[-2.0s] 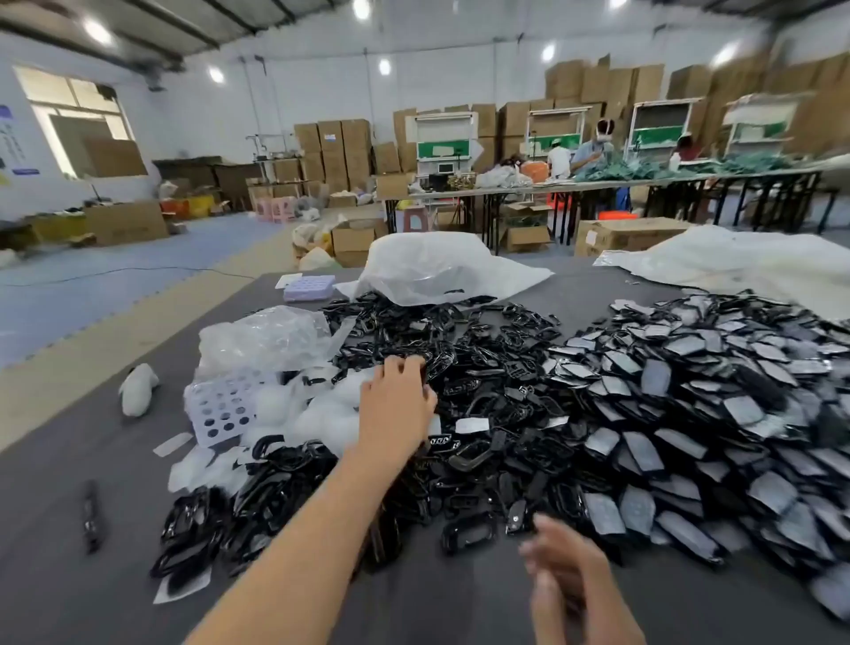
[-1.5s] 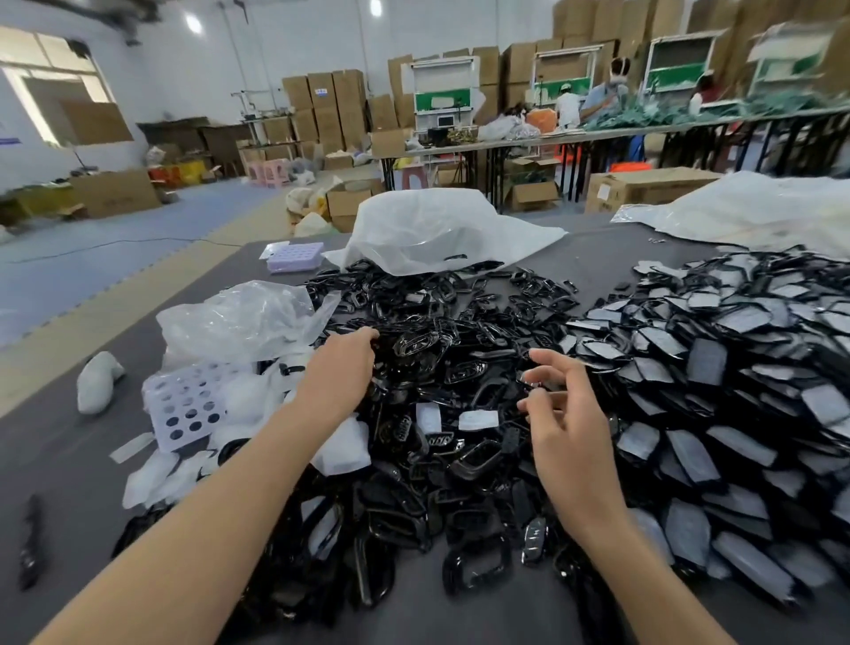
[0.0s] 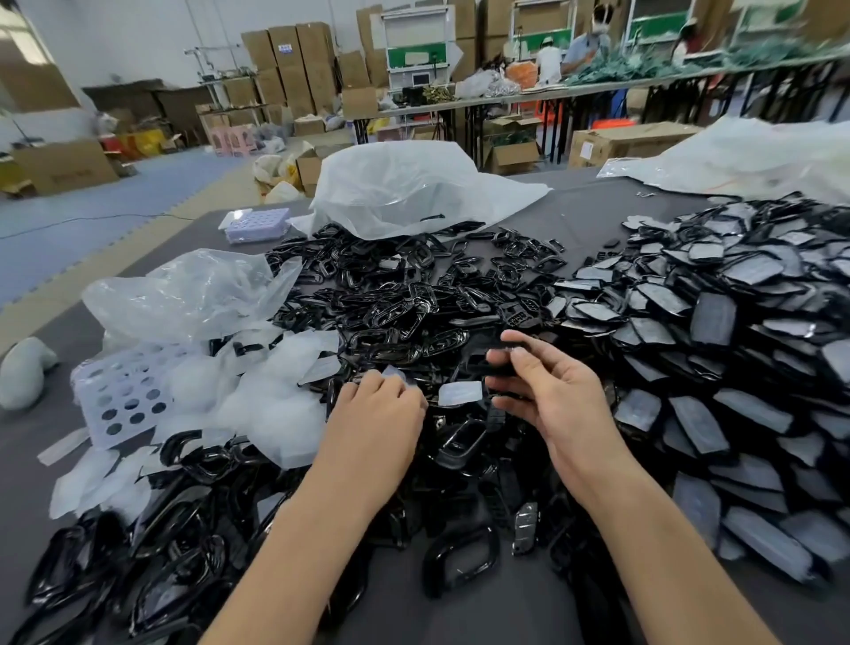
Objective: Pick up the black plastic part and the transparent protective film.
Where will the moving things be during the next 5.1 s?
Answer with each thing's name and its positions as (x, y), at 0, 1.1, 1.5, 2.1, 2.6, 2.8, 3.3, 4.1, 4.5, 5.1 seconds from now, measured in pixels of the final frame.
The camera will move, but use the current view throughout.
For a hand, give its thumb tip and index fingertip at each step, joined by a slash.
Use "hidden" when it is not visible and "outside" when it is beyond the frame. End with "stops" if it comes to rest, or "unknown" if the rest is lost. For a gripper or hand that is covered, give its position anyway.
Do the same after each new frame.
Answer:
black plastic key fob frame: (489, 354) (453, 373) (449, 380) (432, 388) (426, 394) (424, 396) (427, 395) (463, 381) (469, 361) (478, 359)
small black button insert: hidden (404, 380) (420, 383) (426, 389) (427, 394) (428, 396) (430, 395) hidden hidden hidden
transparent protective film: hidden hidden hidden hidden hidden hidden hidden hidden (377, 356) (417, 394)
left hand: (424, 401)/(425, 393) (405, 381)/(413, 373) (410, 382)/(406, 364) (422, 385)/(423, 350) (421, 394)/(426, 365) (416, 392)/(421, 366) (418, 393)/(424, 376) (322, 357)/(315, 357) (379, 367)/(376, 364) (424, 390)/(445, 383)
right hand: (514, 350)/(497, 334) (478, 367)/(463, 352) (466, 372)/(450, 355) (453, 379)/(431, 367) (449, 378)/(422, 371) (451, 375)/(423, 370) (453, 374)/(425, 371) (456, 380)/(460, 370) (466, 364)/(471, 358) (480, 361)/(479, 351)

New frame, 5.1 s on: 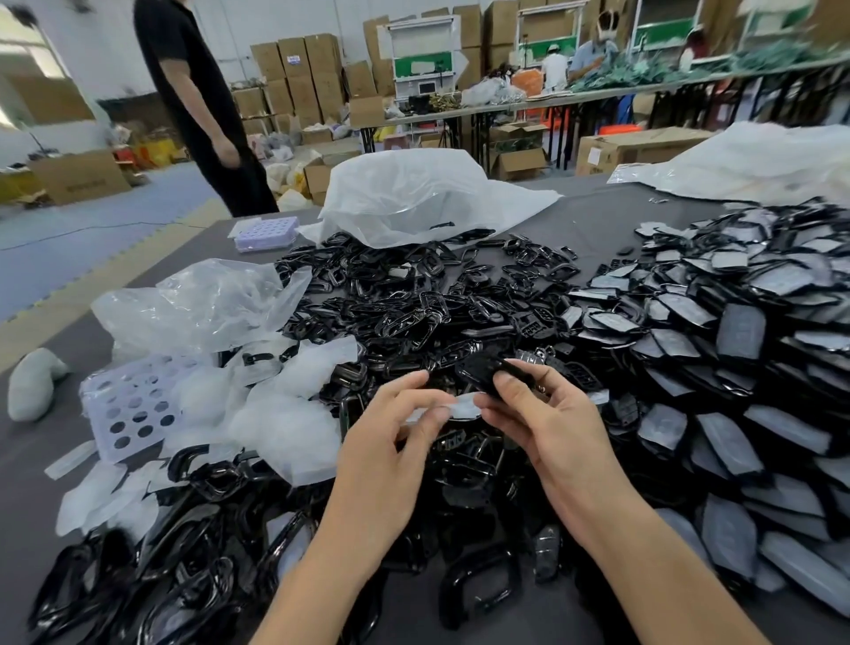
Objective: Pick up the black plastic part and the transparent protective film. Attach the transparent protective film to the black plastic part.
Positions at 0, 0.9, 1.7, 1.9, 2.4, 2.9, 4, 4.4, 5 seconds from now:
black plastic key fob frame: (494, 374) (440, 400) (456, 404) (463, 403) (466, 403) (471, 419) (476, 426) (514, 370) hidden
transparent protective film: (432, 411) (444, 400) (452, 404) (458, 403) (462, 403) (468, 419) (476, 426) (513, 368) hidden
left hand: (439, 406)/(461, 400) (432, 398)/(425, 382) (434, 407)/(449, 390) (441, 405)/(453, 390) (440, 407)/(456, 394) (450, 411)/(473, 386) (452, 411)/(457, 402) (443, 419)/(455, 400) (459, 473)/(456, 446)
right hand: (496, 376)/(495, 365) (468, 379)/(442, 382) (453, 410)/(453, 390) (459, 398)/(456, 387) (470, 391)/(454, 387) (459, 415)/(468, 405) (455, 402)/(481, 415) (523, 371)/(513, 343) (520, 384)/(509, 347)

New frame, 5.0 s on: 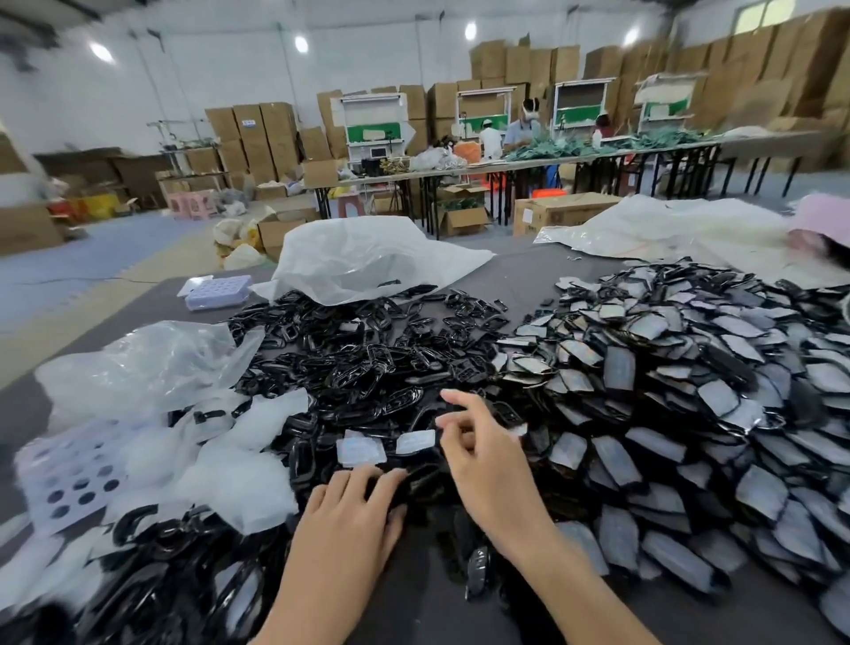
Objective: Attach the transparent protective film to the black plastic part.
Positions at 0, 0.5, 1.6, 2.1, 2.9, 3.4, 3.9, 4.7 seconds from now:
black plastic key fob frame: hidden (369, 449) (361, 447) (374, 458) (373, 452) (385, 457) (442, 422) (384, 464)
small black button insert: hidden hidden (391, 445) (389, 453) (384, 453) (414, 437) (442, 422) (384, 464)
left hand: (399, 509)/(397, 484) (380, 458)/(375, 462) (370, 448)/(371, 424) (381, 455)/(394, 437) (367, 453)/(372, 439) (397, 459)/(404, 445) (358, 441)/(380, 418) (377, 467)/(382, 432)
right hand: (448, 423)/(437, 391) (402, 452)/(391, 439) (401, 436)/(392, 430) (390, 448)/(387, 428) (402, 438)/(392, 432) (406, 434)/(383, 426) (445, 409)/(436, 397) (393, 453)/(373, 441)

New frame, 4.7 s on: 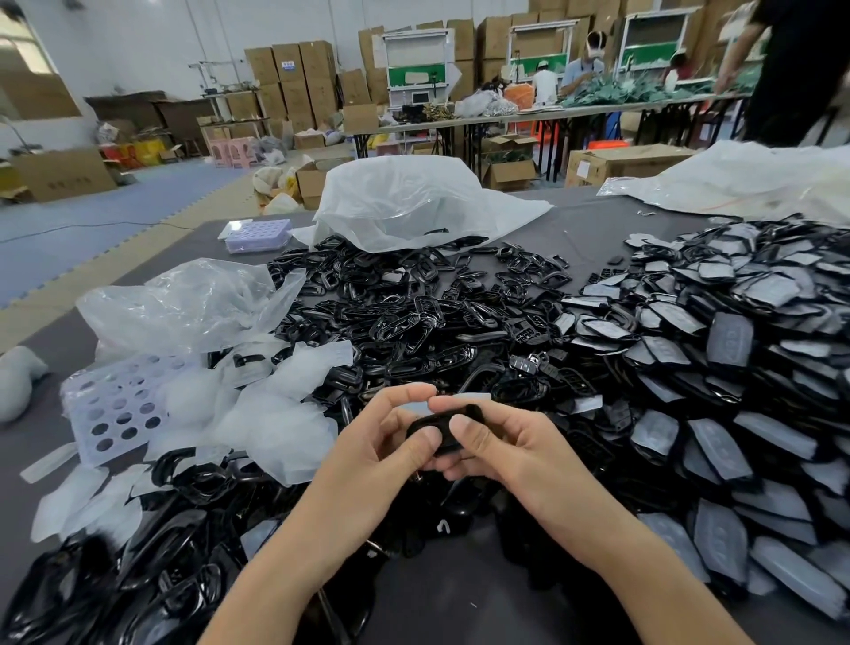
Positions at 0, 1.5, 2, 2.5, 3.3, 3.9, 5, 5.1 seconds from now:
black plastic key fob frame: (444, 430) (468, 401) (482, 387) (458, 400) (464, 410) (475, 416) stops
transparent protective film: hidden (425, 386) (455, 414) (458, 414) (460, 410) (470, 416) (478, 405) (474, 410)
left hand: (436, 432)/(442, 393) (432, 391)/(431, 410) (445, 401)/(450, 395) (445, 402)/(445, 405) (447, 417)/(448, 394) (455, 420)/(463, 400) (455, 411)/(466, 386) (453, 413)/(464, 399)
right hand: (454, 419)/(430, 402) (476, 398)/(466, 383) (478, 398)/(481, 385) (455, 402)/(458, 395) (465, 408)/(457, 392) (459, 412)/(468, 403) (464, 404)/(462, 382) (460, 409)/(453, 384)

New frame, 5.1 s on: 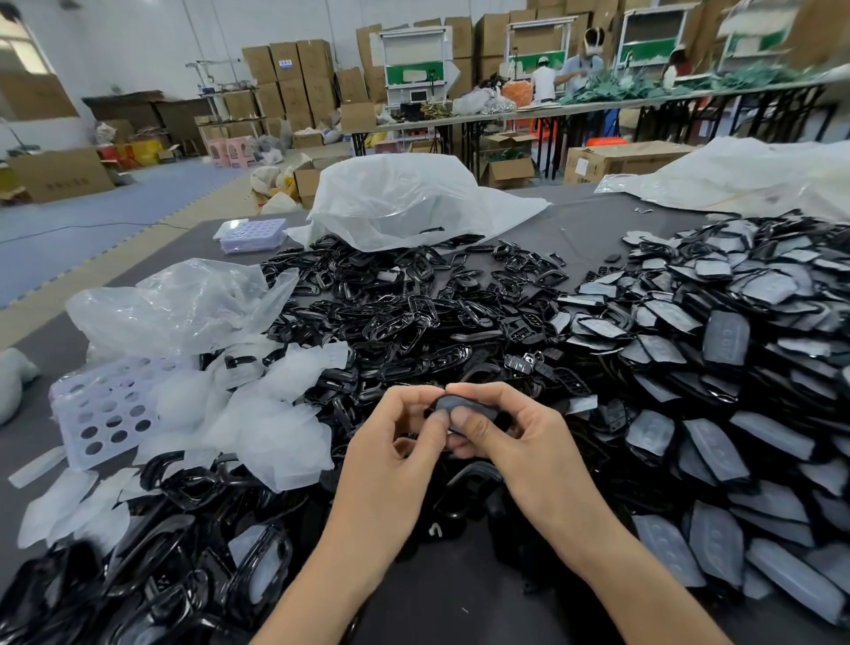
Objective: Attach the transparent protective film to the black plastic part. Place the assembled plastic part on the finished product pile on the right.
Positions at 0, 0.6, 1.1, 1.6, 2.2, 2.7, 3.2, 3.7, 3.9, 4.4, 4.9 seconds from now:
black plastic key fob frame: (469, 414) (467, 412) (485, 426) (500, 415) (462, 429) (450, 421) (642, 297) hidden hidden hidden hidden
transparent protective film: (466, 412) (463, 412) (482, 427) (500, 416) (459, 428) (450, 420) (642, 296) hidden hidden hidden hidden
black plastic key fob frame: hidden hidden hidden hidden hidden hidden hidden hidden (410, 374) (460, 387) (489, 399)
left hand: (445, 415)/(455, 401) (438, 412)/(448, 407) (450, 419)/(479, 395) (480, 455)/(508, 439) (430, 419)/(432, 426) (423, 412)/(425, 422) (409, 396)/(415, 376) (400, 380)/(398, 345) (402, 382)/(402, 365) (435, 389)/(436, 381) (445, 394)/(471, 337)
right hand: (452, 411)/(444, 386) (465, 398)/(453, 390) (465, 406)/(472, 412) (486, 393)/(505, 405) (457, 438)/(444, 398) (479, 417)/(451, 396) (647, 301)/(667, 277) (492, 395)/(474, 363) (494, 399)/(470, 373) (490, 360)/(465, 383) (512, 373)/(490, 382)

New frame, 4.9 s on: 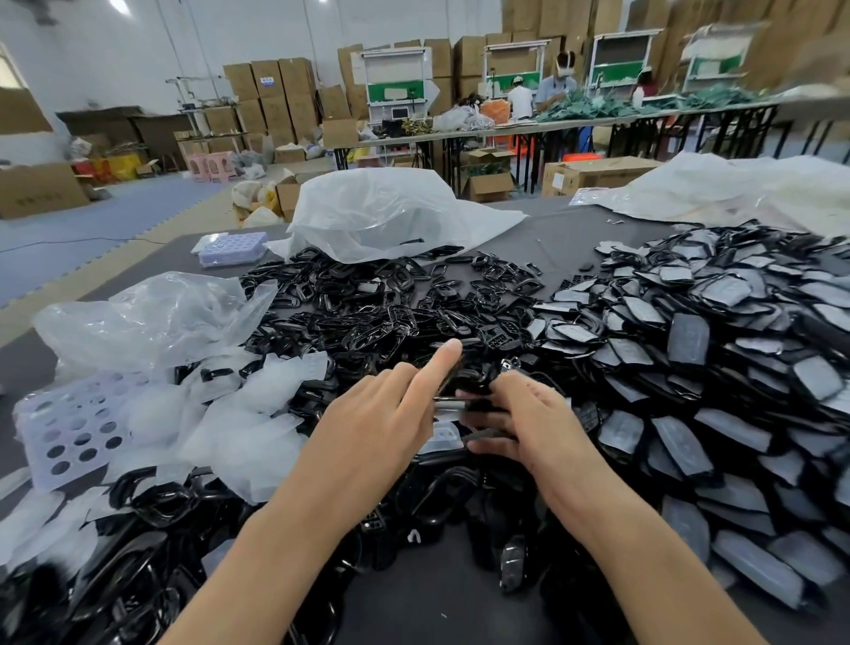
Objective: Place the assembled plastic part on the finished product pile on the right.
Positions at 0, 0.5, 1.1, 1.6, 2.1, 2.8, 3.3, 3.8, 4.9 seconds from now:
black plastic key fob frame: (465, 403) (490, 378) (464, 397) (454, 402) (453, 399) (416, 413) (507, 381) (487, 380) (460, 404)
small black button insert: hidden hidden (415, 408) (392, 411) (394, 405) (416, 413) hidden hidden hidden
transparent protective film: (398, 416) (398, 416) hidden hidden hidden hidden hidden (421, 402) (442, 412)
left hand: (422, 399)/(446, 341) (440, 478)/(428, 456) (413, 406)/(442, 398) (393, 406)/(427, 396) (398, 410)/(409, 389) (407, 405)/(404, 386) (423, 407)/(428, 388) (420, 384)/(424, 390) (422, 407)/(425, 405)
right hand: (488, 377)/(466, 386) (512, 374)/(513, 368) (488, 386)/(483, 370) (478, 395)/(473, 383) (476, 398)/(474, 386) (441, 408)/(433, 396) (498, 375)/(510, 372) (483, 381)/(489, 377) (448, 408)/(448, 392)

